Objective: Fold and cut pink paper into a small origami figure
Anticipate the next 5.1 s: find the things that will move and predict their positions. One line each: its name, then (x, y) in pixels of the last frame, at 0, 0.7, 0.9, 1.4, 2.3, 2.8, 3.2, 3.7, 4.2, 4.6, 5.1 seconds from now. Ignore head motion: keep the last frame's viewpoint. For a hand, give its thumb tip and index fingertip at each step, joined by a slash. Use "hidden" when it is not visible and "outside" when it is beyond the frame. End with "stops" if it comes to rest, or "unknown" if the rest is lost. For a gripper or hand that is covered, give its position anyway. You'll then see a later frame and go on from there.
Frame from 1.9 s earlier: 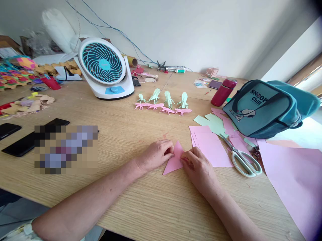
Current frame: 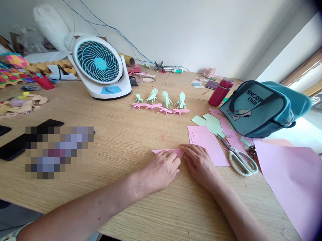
small folded pink paper: (171, 153) (170, 152) (170, 152) (163, 155) (167, 155) stops
left hand: (178, 170)/(179, 164) (176, 172)/(176, 155) (177, 176)/(176, 155) (168, 175)/(168, 156) (182, 184)/(176, 156) unknown
right hand: (187, 156)/(178, 149) (184, 157)/(180, 158) (186, 155)/(181, 154) (191, 199)/(189, 173) (176, 172)/(172, 156) (178, 171)/(177, 154) stops

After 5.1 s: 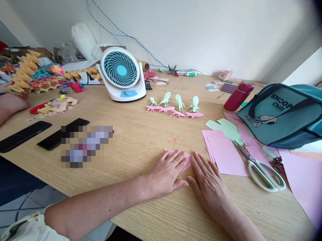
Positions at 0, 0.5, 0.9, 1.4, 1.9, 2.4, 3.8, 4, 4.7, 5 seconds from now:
small folded pink paper: (180, 157) (180, 157) (180, 157) (183, 163) (185, 168) (187, 172) (185, 175) stops
left hand: (190, 185)/(189, 159) (191, 189)/(189, 162) (190, 202)/(190, 164) (176, 170)/(188, 161) (183, 177)/(188, 168) (183, 184)/(189, 178) (177, 170)/(180, 172) stops
right hand: (190, 176)/(189, 156) (197, 168)/(195, 156) (192, 175)/(190, 157) (193, 173)/(193, 155) (203, 165)/(203, 166) (203, 169)/(206, 172) (198, 172)/(200, 165) (201, 170)/(203, 162) (197, 174)/(194, 168) (197, 175)/(191, 172)

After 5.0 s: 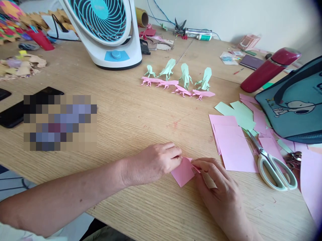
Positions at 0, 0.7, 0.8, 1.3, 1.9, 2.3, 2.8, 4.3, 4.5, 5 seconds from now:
left hand: (176, 163)/(178, 164) (176, 164)/(180, 163) (176, 164)/(180, 164) (177, 164)/(181, 164) (177, 164)/(183, 163) (178, 167)/(186, 163) (175, 165)/(191, 161) (175, 168)/(189, 160) (175, 167)/(188, 161) (178, 171)/(190, 162)
right hand: (199, 171)/(192, 167) (194, 178)/(187, 177) (193, 179)/(186, 177) (193, 181)/(183, 176) (195, 184)/(181, 177) (195, 184)/(181, 177) (193, 185)/(181, 177) (195, 184)/(181, 173) (194, 184)/(181, 172) (196, 186)/(180, 175)

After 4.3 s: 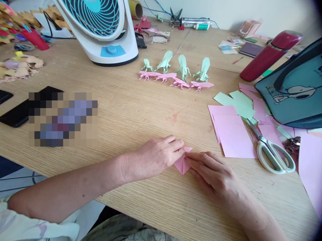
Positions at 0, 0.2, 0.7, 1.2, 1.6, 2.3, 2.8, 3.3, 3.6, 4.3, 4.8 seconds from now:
left hand: (176, 157)/(189, 149) (176, 156)/(188, 150) (178, 160)/(190, 151) (176, 163)/(188, 156) (177, 164)/(188, 156) (174, 168)/(189, 161) (173, 169)/(190, 162) (165, 169)/(189, 169) (165, 168)/(188, 172) (160, 169)/(182, 181) (180, 156)/(176, 145)
right hand: (195, 170)/(181, 161) (195, 170)/(181, 160) (196, 172)/(181, 163) (200, 185)/(186, 173) (200, 167)/(185, 159) (205, 168)/(187, 156) (208, 175)/(189, 160) (208, 180)/(190, 166) (209, 181)/(191, 169) (196, 171)/(182, 160) (196, 170)/(183, 161)

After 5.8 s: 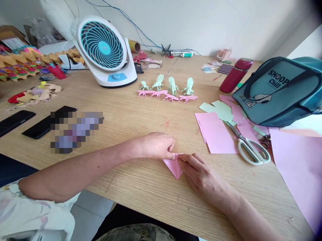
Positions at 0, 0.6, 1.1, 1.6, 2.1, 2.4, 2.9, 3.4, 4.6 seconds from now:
small folded pink paper: (175, 165) (174, 161) (173, 161) (174, 162) (174, 165) (178, 166) (180, 165) (180, 163) (181, 163)
left hand: (178, 158)/(168, 155) (178, 149)/(172, 152) (177, 154)/(172, 149) (179, 154)/(175, 155) (177, 162)/(182, 158) (174, 164)/(179, 164) (175, 168)/(179, 166) (174, 169)/(178, 168) (169, 173)/(178, 174)
right hand: (185, 170)/(173, 163) (187, 170)/(176, 167) (187, 169)/(174, 164) (186, 169)/(174, 165) (186, 170)/(174, 164) (189, 171)/(179, 164) (193, 167)/(185, 165) (191, 173)/(185, 173) (190, 184)/(178, 180)

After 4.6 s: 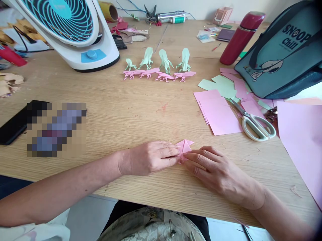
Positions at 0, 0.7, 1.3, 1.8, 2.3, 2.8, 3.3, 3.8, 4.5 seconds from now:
left hand: (172, 162)/(181, 162) (168, 150)/(182, 146) (171, 147)/(182, 145) (168, 146)/(186, 142) (171, 151)/(180, 142) (176, 150)/(183, 139) (159, 149)/(178, 142) (159, 155)/(178, 146) (149, 152)/(174, 146)
right hand: (195, 171)/(182, 168) (193, 171)/(181, 168) (192, 172)/(181, 168) (192, 171)/(182, 169) (193, 172)/(180, 167) (193, 172)/(181, 170) (193, 173)/(184, 172) (192, 172)/(178, 166) (193, 174)/(185, 174)

